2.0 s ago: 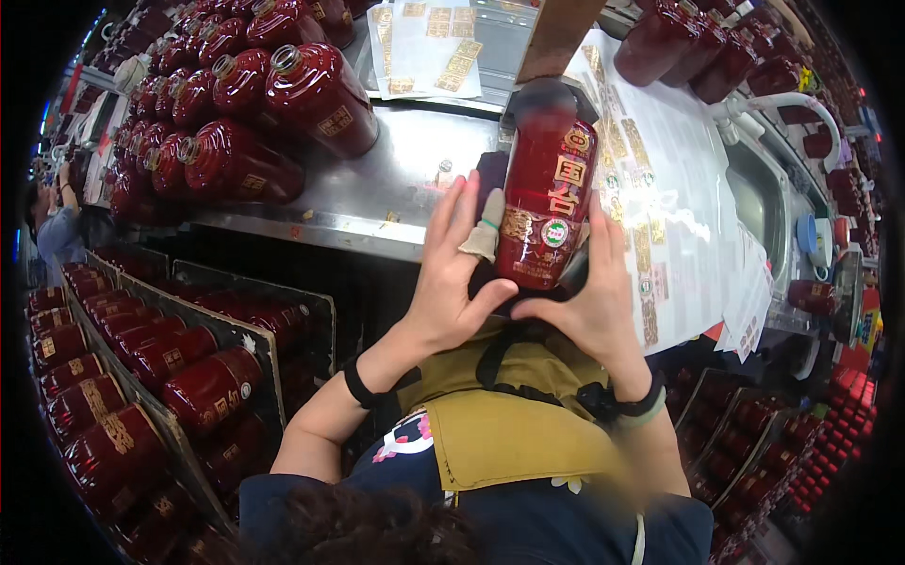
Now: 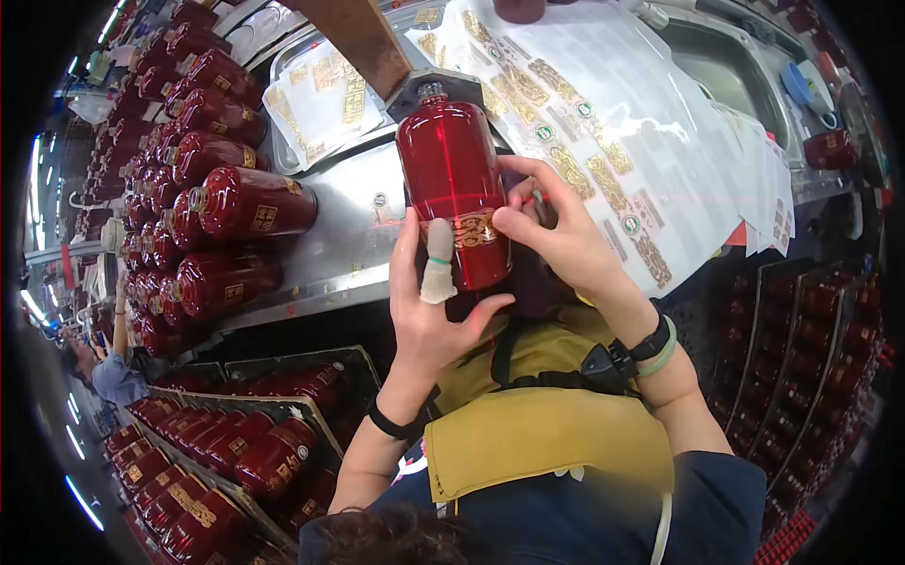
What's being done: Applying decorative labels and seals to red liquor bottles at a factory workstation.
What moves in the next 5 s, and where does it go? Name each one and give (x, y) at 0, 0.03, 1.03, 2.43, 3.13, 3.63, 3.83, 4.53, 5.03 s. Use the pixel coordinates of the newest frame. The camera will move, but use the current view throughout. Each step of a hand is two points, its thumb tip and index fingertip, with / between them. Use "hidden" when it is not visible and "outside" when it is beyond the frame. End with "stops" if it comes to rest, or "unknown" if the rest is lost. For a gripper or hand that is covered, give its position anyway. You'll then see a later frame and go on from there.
dark green squeegee card: (537, 208) (538, 208) (542, 201) (507, 234) (519, 216) (498, 266) (535, 216) (528, 215) (549, 180)
left hand: (497, 289)/(442, 223) (502, 292)/(452, 223) (476, 265)/(413, 194) (483, 258)/(403, 181) (473, 219)/(402, 166) (482, 270)/(405, 193) (495, 275)/(404, 188) (456, 220)/(406, 173) (502, 266)/(446, 196)
right hand: (494, 215)/(501, 166) (500, 212)/(504, 165) (547, 182)/(547, 166) (529, 246)/(524, 238) (531, 215)/(529, 208) (524, 260)/(517, 255) (541, 220)/(547, 209) (539, 219)/(540, 208) (545, 190)/(549, 170)

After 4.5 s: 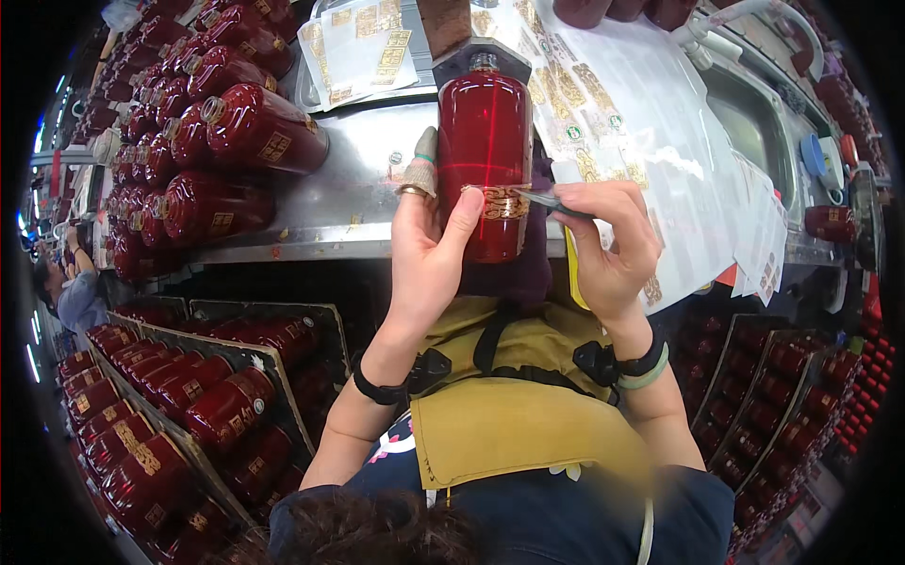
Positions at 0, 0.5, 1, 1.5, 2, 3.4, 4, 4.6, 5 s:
dark green squeegee card: (552, 203) (581, 175) (487, 233) (486, 122) hidden hidden (455, 274) (602, 139) (544, 154)
left hand: (480, 191)/(436, 135) (512, 249)/(476, 166) (482, 244)/(454, 176) (493, 245)/(422, 165) (486, 253)/(437, 165) (479, 246)/(432, 165) (474, 240)/(432, 147) (471, 246)/(471, 172) (486, 236)/(492, 172)
right hand: (559, 211)/(567, 200) (573, 184)/(585, 166) (518, 246)/(502, 215) (505, 182)/(493, 160) (474, 259)/(467, 243) (488, 251)/(476, 240) (491, 259)/(478, 255) (598, 137)/(613, 121) (555, 170)/(561, 154)

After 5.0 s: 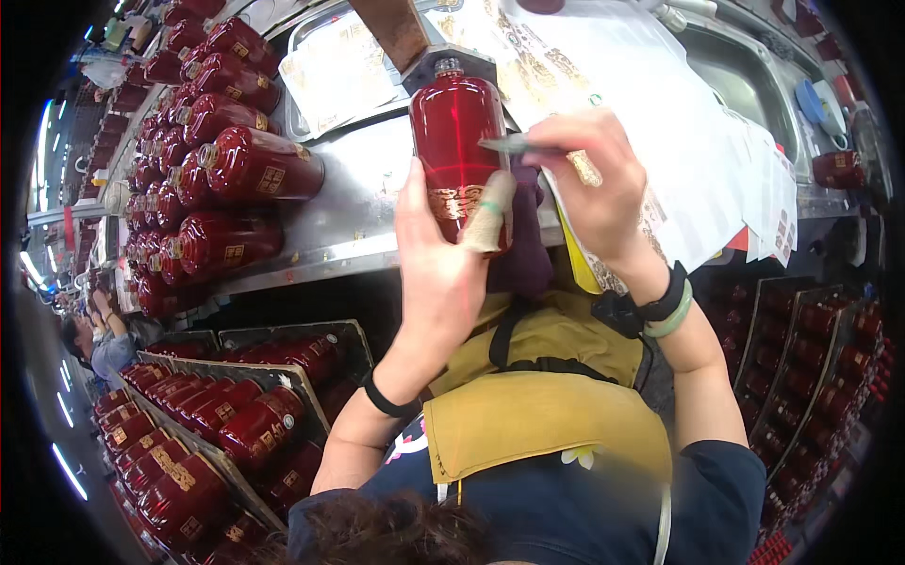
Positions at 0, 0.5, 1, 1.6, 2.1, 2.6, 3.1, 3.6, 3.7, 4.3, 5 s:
dark green squeegee card: (515, 145) (456, 263) (491, 173) (480, 188) (459, 146) (484, 160) (480, 254) (531, 202) (529, 205) (488, 241) (552, 184)
left hand: (479, 235)/(471, 172) (465, 237)/(412, 168) (469, 242)/(406, 168) (476, 243)/(423, 176) stops
right hand: (530, 159)/(529, 142) (488, 231)/(479, 221) (506, 203)/(491, 190) (512, 235)/(488, 222) (478, 150)/(475, 128) (511, 187)/(494, 184) (524, 270)/(496, 257) (530, 205)/(530, 190) (530, 211)/(529, 196) (502, 246)/(497, 226) (558, 192)/(553, 170)

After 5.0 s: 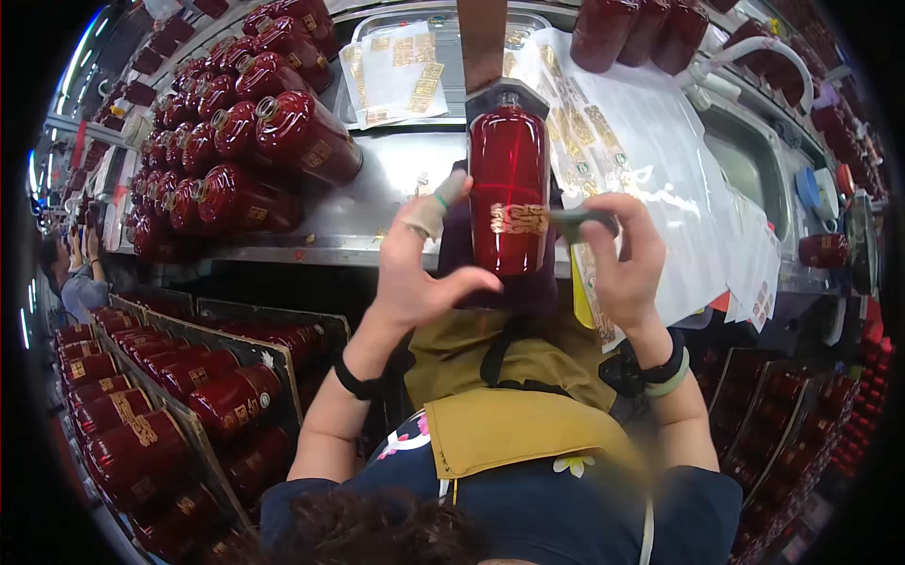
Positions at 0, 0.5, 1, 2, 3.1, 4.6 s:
dark green squeegee card: (580, 222) (609, 237) (527, 288) (570, 288) (571, 182) (534, 238)
left hand: (484, 251)/(450, 172) (453, 120)/(434, 110) (410, 126)/(422, 99) (452, 127)/(463, 102) (495, 154)/(480, 127) (498, 161)/(481, 128)
right hand: (583, 230)/(584, 210) (562, 236)/(586, 206) (508, 286)/(490, 256) (523, 278)/(543, 235) (518, 171)/(542, 133) (532, 211)/(539, 199)

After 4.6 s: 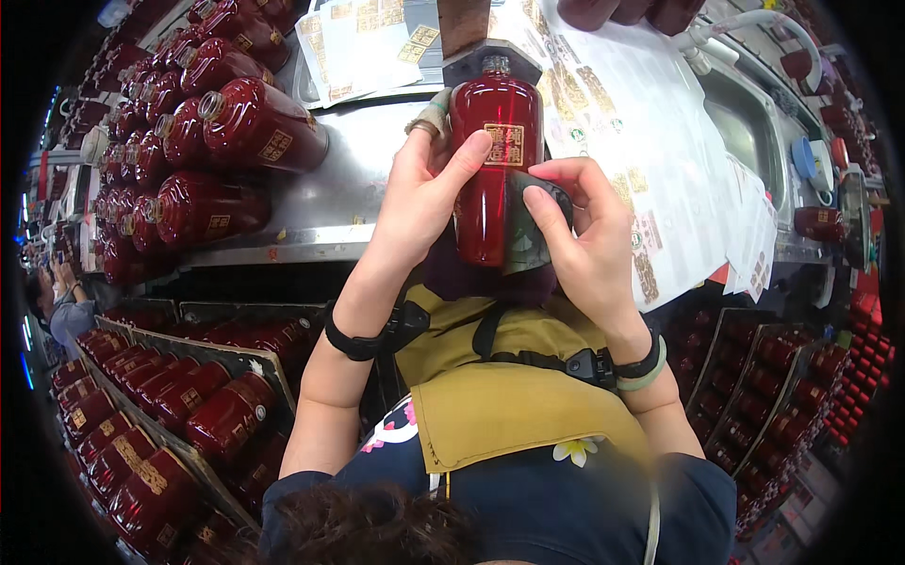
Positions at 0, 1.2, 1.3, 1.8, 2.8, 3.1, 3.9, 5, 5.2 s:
dark green squeegee card: (532, 222) (548, 93) (567, 91) (567, 140) (567, 140) (559, 135) (566, 148) (486, 176) (462, 107)
left hand: (488, 135)/(463, 94) (496, 145)/(455, 97) (483, 136)/(453, 96) (495, 133)/(455, 94) (503, 150)/(457, 97) (508, 149)/(462, 96) (490, 115)/(456, 86) (353, 122)/(430, 103) (358, 121)/(430, 100)
right hand: (529, 191)/(536, 176) (556, 94)/(544, 50) (564, 90)/(555, 51) (515, 142)/(540, 99) (514, 141)/(536, 98) (545, 120)/(555, 84) (514, 156)/(542, 136) (535, 196)/(514, 186) (493, 120)/(493, 102)

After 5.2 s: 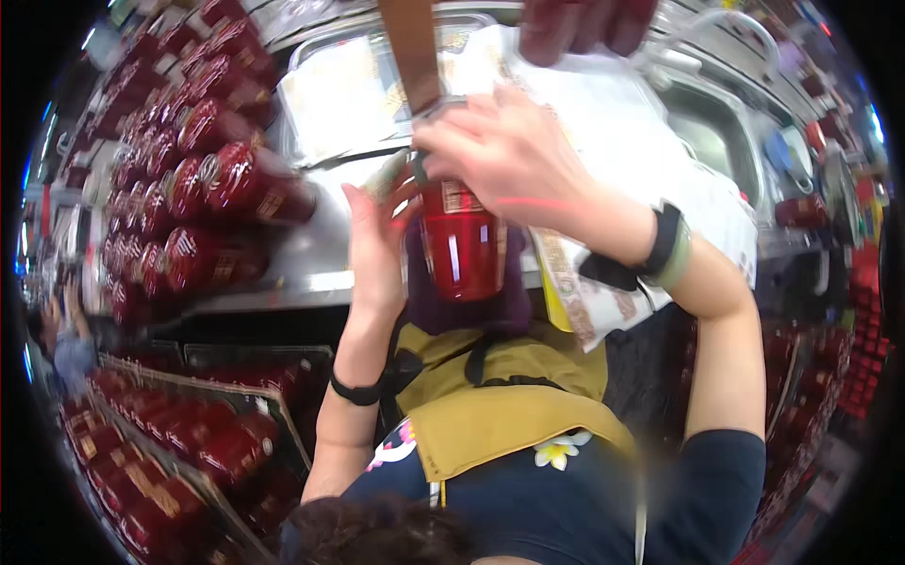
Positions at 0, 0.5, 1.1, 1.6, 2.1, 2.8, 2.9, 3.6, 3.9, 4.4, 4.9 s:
red liquor bottle with gold decals: (461, 219) (472, 234) (725, 220) (792, 176) (790, 179) (798, 176) stops
plain red liquor bottle: (547, 28) (547, 28) (547, 28) (547, 28) (547, 28) (541, 23) (553, 28) (471, 223) (450, 208) (452, 206) (461, 210)
dark green squeegee card: (421, 167) (568, 181) (776, 227) hidden hidden outside (586, 38) (618, 108) (626, 129) (636, 158) (482, 80)
left hand: (336, 186)/(399, 158) (449, 207)/(452, 182) (593, 244)/(596, 133) (295, 209)/(280, 169) (313, 192)/(287, 154) (403, 193)/(373, 140) (434, 196)/(400, 136) (468, 195)/(459, 189) (470, 187)/(430, 159) (490, 234)/(452, 185) (487, 234)/(425, 174)
right hand: (449, 174)/(446, 159) (531, 194)/(542, 158) (762, 213)/(763, 206) (804, 165)/(803, 163) (815, 167)/(824, 159) outside (562, 28)/(573, 7) (490, 165)/(472, 155) (498, 164)/(494, 152) (612, 167)/(632, 161) (462, 96)/(470, 91)

